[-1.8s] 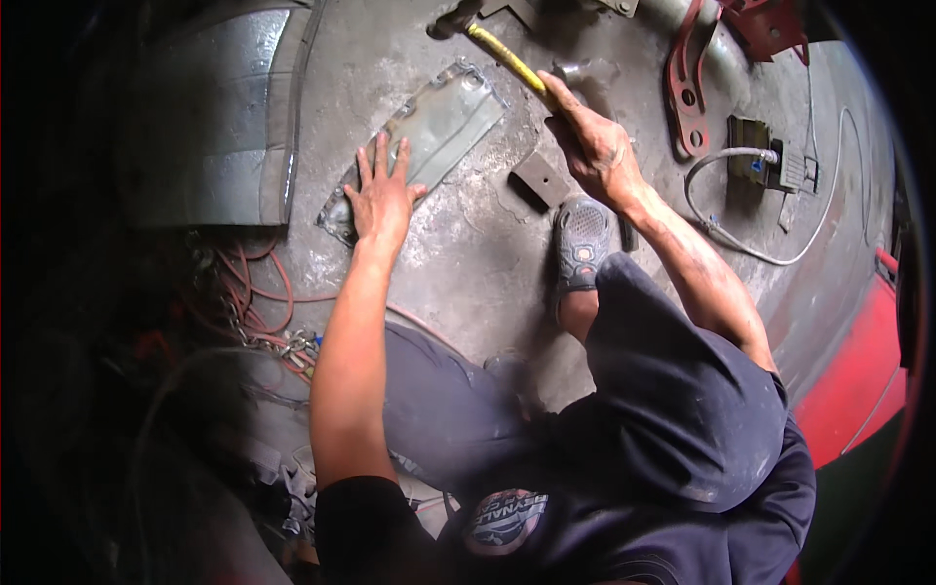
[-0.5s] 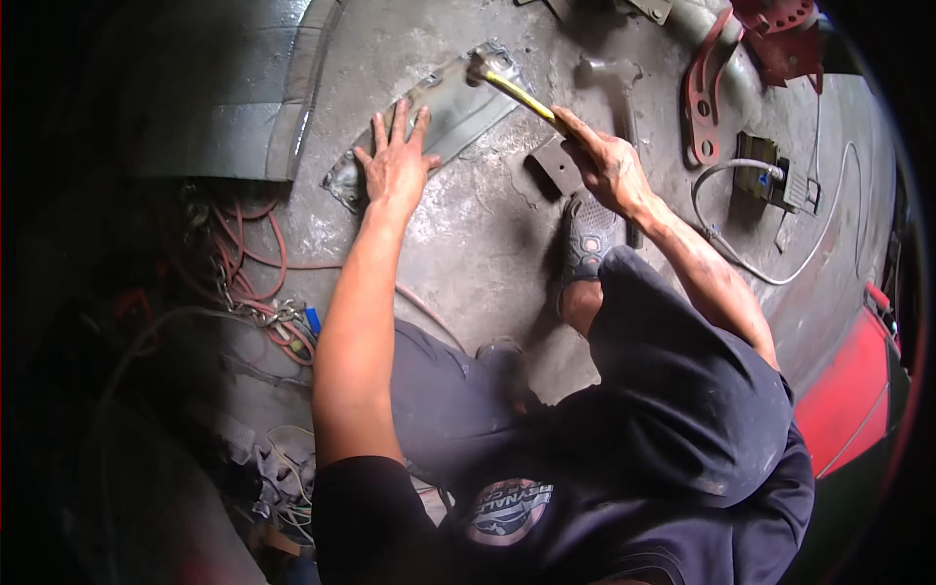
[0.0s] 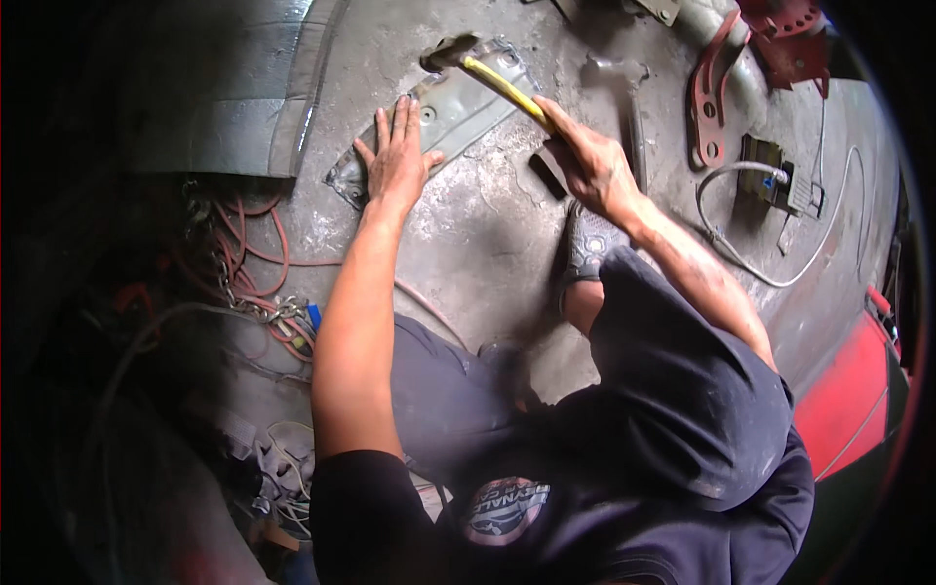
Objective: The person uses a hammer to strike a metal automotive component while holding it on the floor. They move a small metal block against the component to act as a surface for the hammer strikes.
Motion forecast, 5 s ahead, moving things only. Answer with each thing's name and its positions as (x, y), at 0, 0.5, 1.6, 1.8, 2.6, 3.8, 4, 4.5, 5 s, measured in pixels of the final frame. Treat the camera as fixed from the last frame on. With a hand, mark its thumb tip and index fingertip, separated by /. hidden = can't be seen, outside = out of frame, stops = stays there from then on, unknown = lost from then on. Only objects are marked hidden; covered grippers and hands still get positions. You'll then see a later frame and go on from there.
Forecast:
sheet metal automotive panel: (431, 121) (433, 117) (433, 119) (436, 117) (447, 110) (438, 114) stops
yellow-handled hammer: (506, 89) (502, 135) (516, 80) (516, 100) (566, 103) (500, 110) (505, 139) (497, 119) (456, 125)
right hand: (550, 148)/(542, 99) (549, 172)/(528, 132) (555, 143)/(552, 100) (556, 141)/(547, 104) (589, 141)/(589, 113) (540, 164)/(539, 135) (531, 174)/(528, 147) (537, 174)/(538, 140) (505, 164)/(495, 135)

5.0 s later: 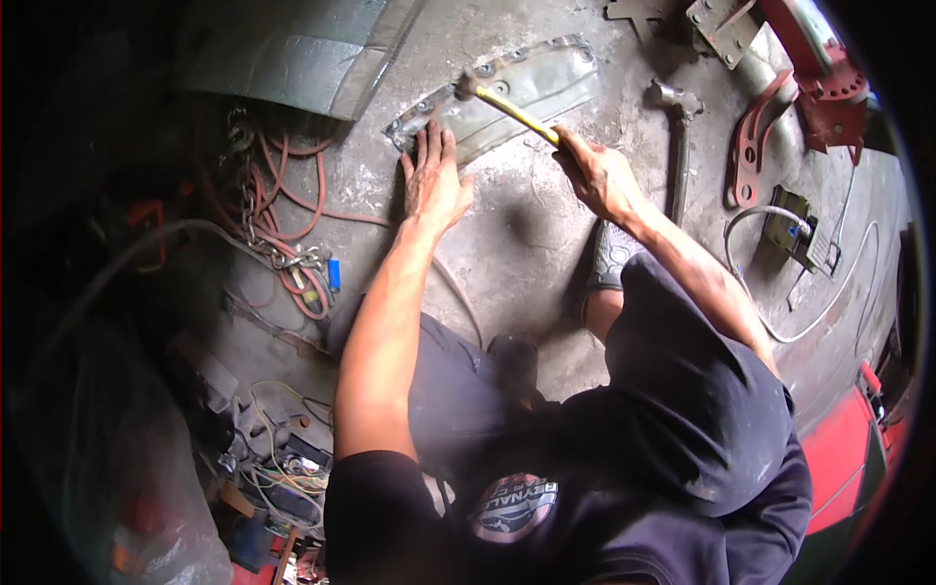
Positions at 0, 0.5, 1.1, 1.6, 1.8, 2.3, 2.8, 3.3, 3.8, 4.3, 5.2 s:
yellow-handled hammer: (518, 113) (483, 76) (485, 107) (458, 81) (493, 123) (464, 104) (523, 141) (478, 227) (459, 219) (512, 279) (547, 205)
left hand: (468, 178)/(443, 132) (478, 182)/(451, 134) (483, 191)/(461, 135) (487, 183)/(473, 130) (508, 191)/(490, 133) (496, 190)/(484, 131) (422, 113)/(419, 87) (453, 134)/(454, 76) (450, 140)/(460, 69) (448, 137)/(462, 71) (462, 130)/(467, 57)
right hand: (556, 158)/(552, 130) (529, 141)/(526, 96) (529, 143)/(516, 110) (509, 135)/(500, 86) (529, 146)/(514, 112) (522, 141)/(506, 103) (560, 177)/(549, 148) (553, 239)/(523, 209) (541, 234)/(510, 208) (560, 246)/(551, 222) (581, 214)/(580, 200)

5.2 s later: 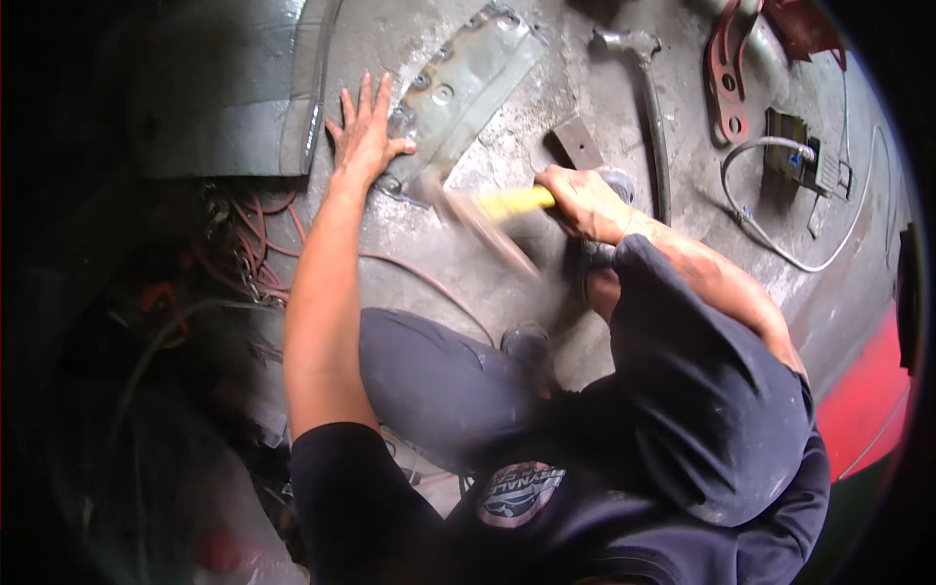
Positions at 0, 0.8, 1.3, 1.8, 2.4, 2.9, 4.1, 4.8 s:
yellow-handled hammer: (507, 203) (509, 117) (519, 146) (497, 131) (481, 147) (496, 163) (509, 143) (571, 66)
left hand: (411, 146)/(392, 75) (399, 148)/(381, 82) (420, 157)/(399, 109) (423, 156)/(398, 106) (418, 150)/(384, 106) (414, 149)/(384, 106) (416, 155)/(391, 108) (457, 139)/(449, 96)
right hand: (546, 202)/(539, 189) (553, 151)/(562, 143) (563, 187)/(555, 157) (553, 177)/(534, 140) (545, 182)/(521, 149) (549, 185)/(521, 154) (565, 171)/(536, 140) (604, 118)/(596, 77)

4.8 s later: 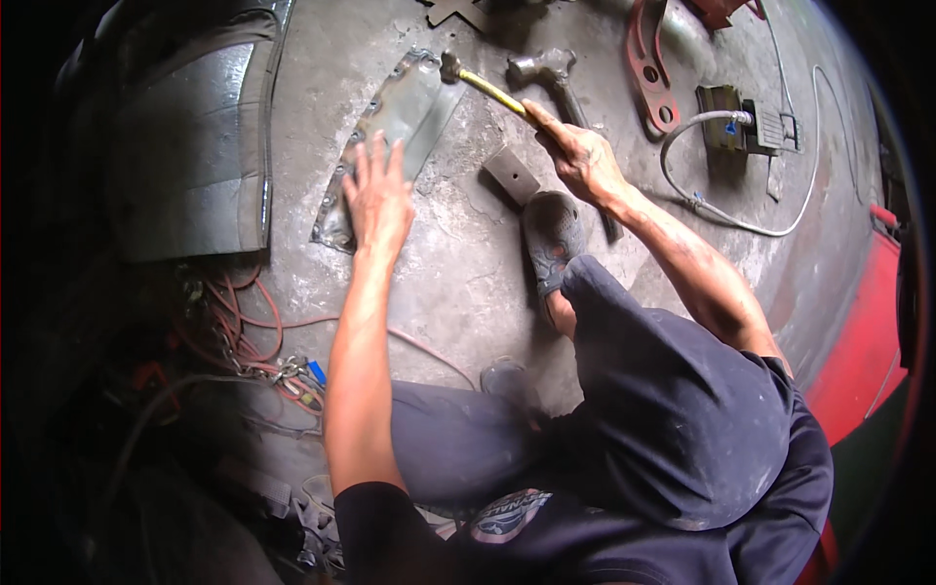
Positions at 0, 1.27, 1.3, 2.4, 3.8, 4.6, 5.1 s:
sheet metal automotive panel: (392, 149) (386, 151) (387, 152) (386, 151) (405, 166) (411, 160) (361, 179)
yellow-handled hammer: (497, 95) (491, 46) (490, 50) (492, 67) (547, 139) stops
small metal block with a hole: (512, 174) (512, 174) (512, 174) (512, 174) (503, 166) (502, 169) (446, 136)
left hand: (406, 187)/(393, 147) (445, 183)/(414, 136) (446, 183)/(416, 135) (442, 182)/(414, 134) (375, 183)/(368, 175) (395, 196)/(353, 170) (338, 208)/(328, 224)
right hand: (540, 139)/(524, 100) (541, 119)/(528, 78) (544, 119)/(532, 78) (539, 113)/(529, 83) (518, 193)/(498, 165) (511, 195)/(517, 149) (502, 128)/(499, 96)

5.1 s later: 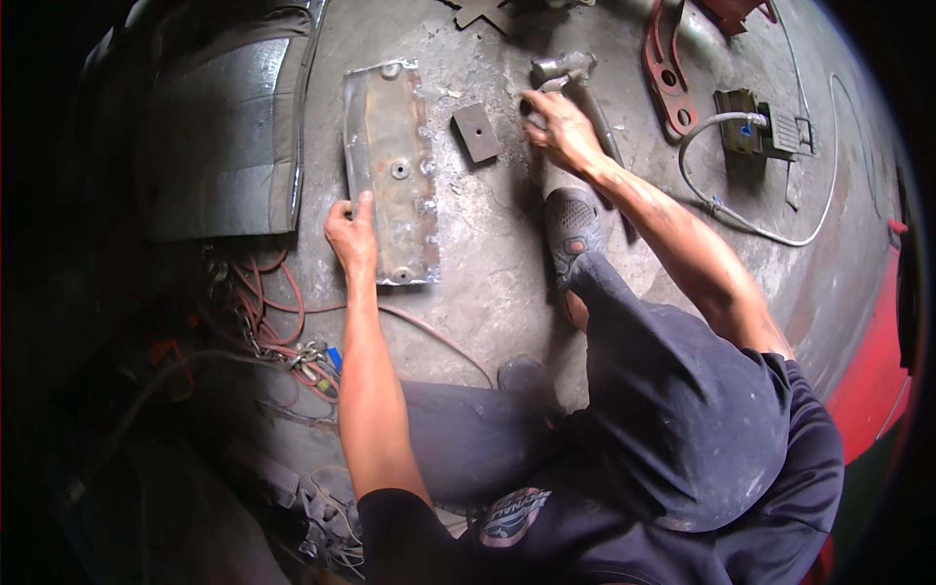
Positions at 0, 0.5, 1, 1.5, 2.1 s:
sheet metal automotive panel: (392, 171) (476, 164) (477, 164) (479, 163) (467, 176)
yellow-handled hammer: (563, 105) (568, 117) (510, 133) (511, 111) (551, 114)
left hand: (369, 197)/(359, 212) (459, 186)/(441, 206) (463, 186)/(444, 209) (463, 185)/(446, 205) (454, 200)/(441, 212)
right hand: (529, 128)/(526, 97) (579, 160)/(583, 143) (554, 178)/(535, 144) (555, 164)/(540, 127) (567, 156)/(565, 128)

